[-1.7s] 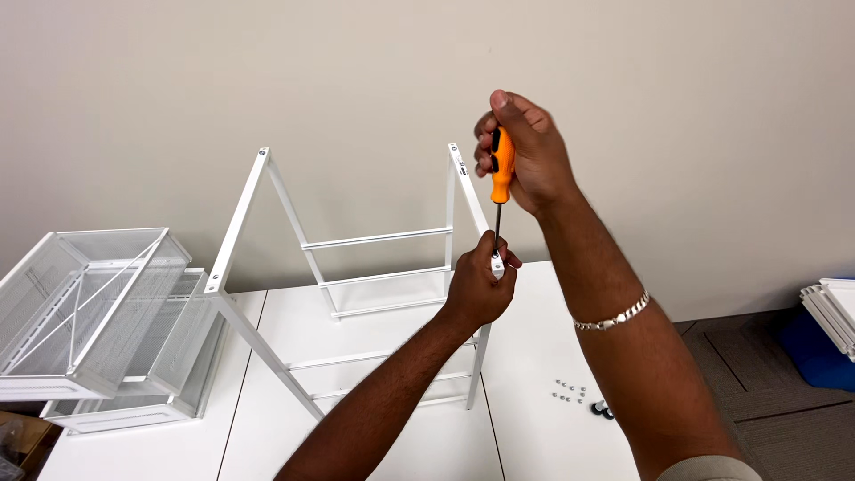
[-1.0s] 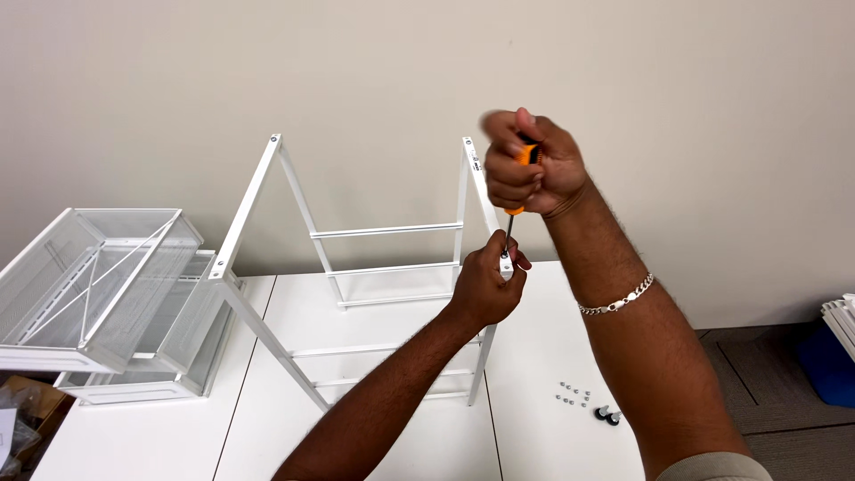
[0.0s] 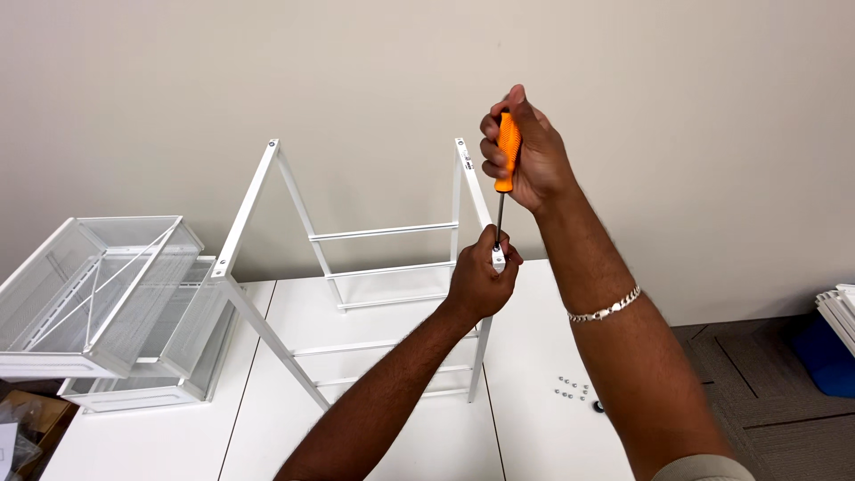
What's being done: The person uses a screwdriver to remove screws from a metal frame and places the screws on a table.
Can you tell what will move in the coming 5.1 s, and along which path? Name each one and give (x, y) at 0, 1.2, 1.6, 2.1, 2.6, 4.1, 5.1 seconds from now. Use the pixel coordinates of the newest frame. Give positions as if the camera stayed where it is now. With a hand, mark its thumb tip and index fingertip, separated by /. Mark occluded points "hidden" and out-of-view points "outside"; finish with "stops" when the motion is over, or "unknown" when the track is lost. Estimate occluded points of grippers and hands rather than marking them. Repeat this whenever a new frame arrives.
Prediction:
right hand: (519, 86)/(498, 118) (563, 86)/(527, 133) (530, 94)/(508, 120) (534, 97)/(494, 114) (508, 110)/(484, 140) (517, 107)/(495, 101) (522, 121)/(509, 107)

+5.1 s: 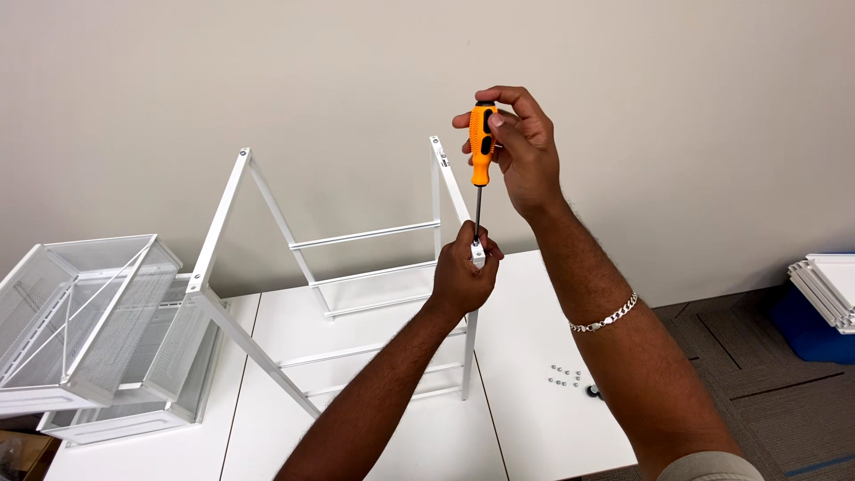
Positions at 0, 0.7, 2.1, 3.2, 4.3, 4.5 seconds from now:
orange-handled screwdriver: (481, 166) (479, 166) (486, 167) (500, 163) (604, 303) (609, 297)
small silver screw: (476, 242) (476, 242) (476, 242) (473, 237) (577, 281) (581, 294)
left hand: (489, 254)/(481, 251) (488, 253)/(481, 250) (476, 249)/(469, 216) (478, 242)/(474, 247) (577, 291)/(573, 273) (584, 310)/(580, 292)
right hand: (492, 113)/(479, 100) (477, 119)/(479, 98) (502, 151)/(485, 101) (508, 115)/(514, 84) (573, 286)/(575, 289) (581, 303)/(582, 301)

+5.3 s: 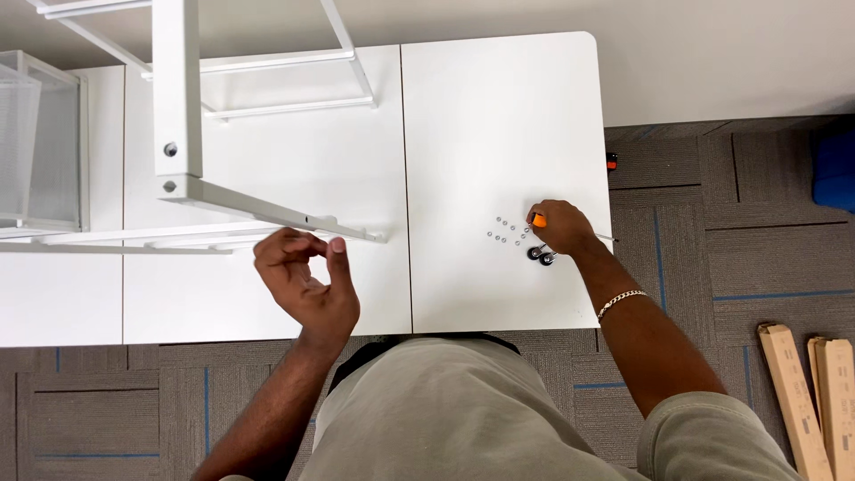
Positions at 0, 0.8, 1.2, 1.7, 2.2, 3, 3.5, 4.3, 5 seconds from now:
orange-handled screwdriver: (548, 223) (445, 6) outside outside (329, 150) (290, 218) (371, 189) hidden hidden
white metal frame: (207, 147) (207, 147) (174, 106) (153, 96) (118, 95) (135, 86) (11, 135) outside outside
small silver screw: (529, 224) (513, 232) stops
left hand: (331, 239)/(307, 247) (175, 300)/(166, 308) outside outside outside outside outside (118, 216)/(140, 146) (123, 201)/(156, 148)
right hand: (533, 227)/(530, 221) outside outside outside (253, 105)/(277, 103) (233, 185)/(235, 168) (357, 156)/(334, 83) unknown

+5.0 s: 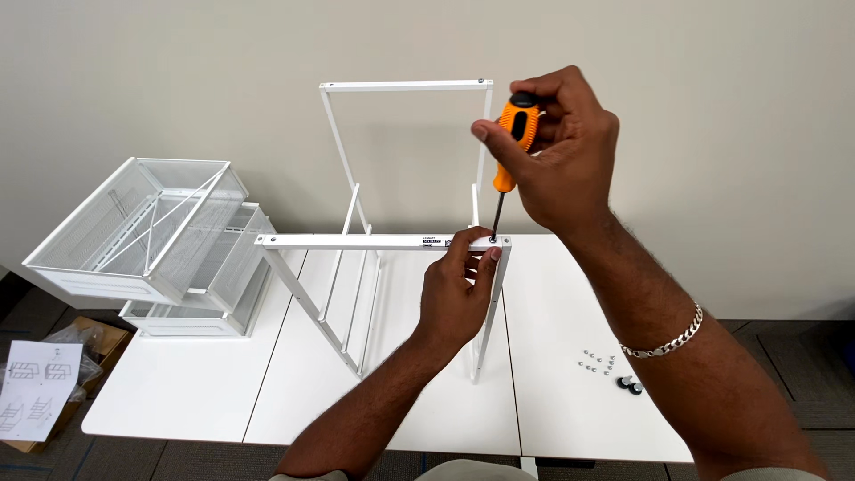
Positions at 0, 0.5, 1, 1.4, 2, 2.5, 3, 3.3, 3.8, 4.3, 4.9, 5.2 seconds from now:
left hand: (493, 250)/(490, 238) (485, 246)/(477, 221) (502, 159)/(536, 146) (506, 166)/(519, 146) (529, 174)/(504, 150) (505, 153)/(525, 146) (515, 162)/(519, 156) (500, 161)/(509, 149) (498, 158)/(518, 139) (518, 175)/(490, 156) (510, 178)/(500, 159) (502, 168)/(501, 140)
right hand: (478, 124)/(512, 97) (508, 122)/(512, 95) (509, 121)/(509, 89) (514, 120)/(493, 96) (524, 115)/(498, 98) (491, 115)/(508, 80) (518, 112)/(490, 99) (479, 126)/(477, 88) (517, 114)/(501, 93) (484, 127)/(478, 94) (487, 134)/(490, 98) (504, 113)/(486, 91)

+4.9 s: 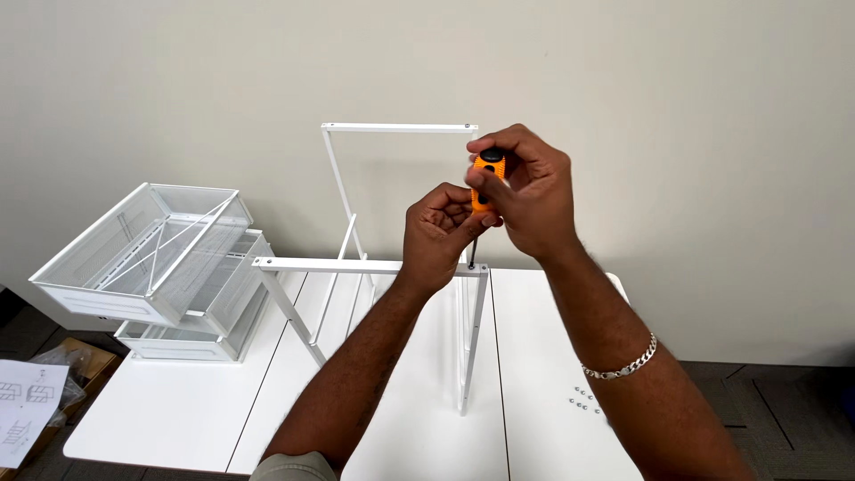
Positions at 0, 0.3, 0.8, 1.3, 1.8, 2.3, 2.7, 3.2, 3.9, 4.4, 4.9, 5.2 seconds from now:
orange-handled screwdriver: (482, 200) (474, 198) (469, 202) (485, 201) (476, 199) (476, 199) (482, 196) (478, 196) (484, 195) (558, 211) (602, 297) (628, 309)
small silver screw: (470, 267) (470, 267) (470, 267) (470, 267) (470, 267) (470, 267) (470, 267) (470, 267) (473, 261) (476, 217) (555, 260) (592, 312)
left hand: (492, 213)/(483, 196) (484, 205)/(485, 180) (499, 213)/(473, 203) (504, 218)/(480, 195) (496, 208)/(479, 177) (500, 206)/(495, 173) (495, 203)/(491, 163) (500, 207)/(492, 170) (480, 262)/(477, 224) (476, 226)/(482, 217) (550, 264)/(554, 257) (590, 328)/(597, 297)
right hand: (468, 175)/(473, 145) (482, 158)/(468, 140) (452, 165)/(463, 144) (470, 161)/(475, 138) (462, 165)/(471, 135) (466, 160)/(468, 131) (484, 150)/(474, 135) (478, 150)/(469, 135) (480, 158)/(476, 132) (555, 159)/(563, 112) (557, 262)/(557, 261) (594, 315)/(594, 314)

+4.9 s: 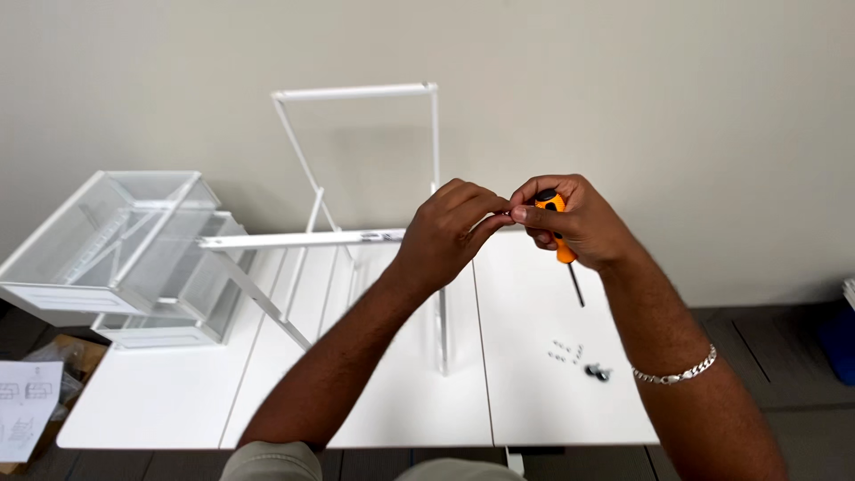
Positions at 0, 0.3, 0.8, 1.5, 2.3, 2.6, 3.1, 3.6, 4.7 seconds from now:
orange-handled screwdriver: (562, 246) (595, 259) (597, 346) (591, 327) (479, 176) (490, 201) (485, 233) (550, 164) (451, 118)
white metal frame: (354, 238) (354, 238) (354, 238) (402, 259) (362, 265) (344, 259) (354, 252) stops
small silver screw: (512, 211) (559, 265) (582, 347) (569, 345) stops
left hand: (508, 217)/(511, 209) (554, 279)/(559, 247) (446, 338)/(417, 336) (445, 304)/(433, 295) (342, 368)/(362, 363) (273, 329)/(295, 330) (252, 279)/(269, 288) (323, 286)/(318, 273) (439, 174)/(453, 171)
right hand: (516, 215)/(517, 214) (563, 268)/(563, 266) (586, 353)/(580, 349) (575, 329)/(573, 325) (446, 159)/(443, 143) (457, 188)/(457, 163) (445, 225)/(470, 186) (555, 135)/(581, 104) (429, 89)/(444, 52)

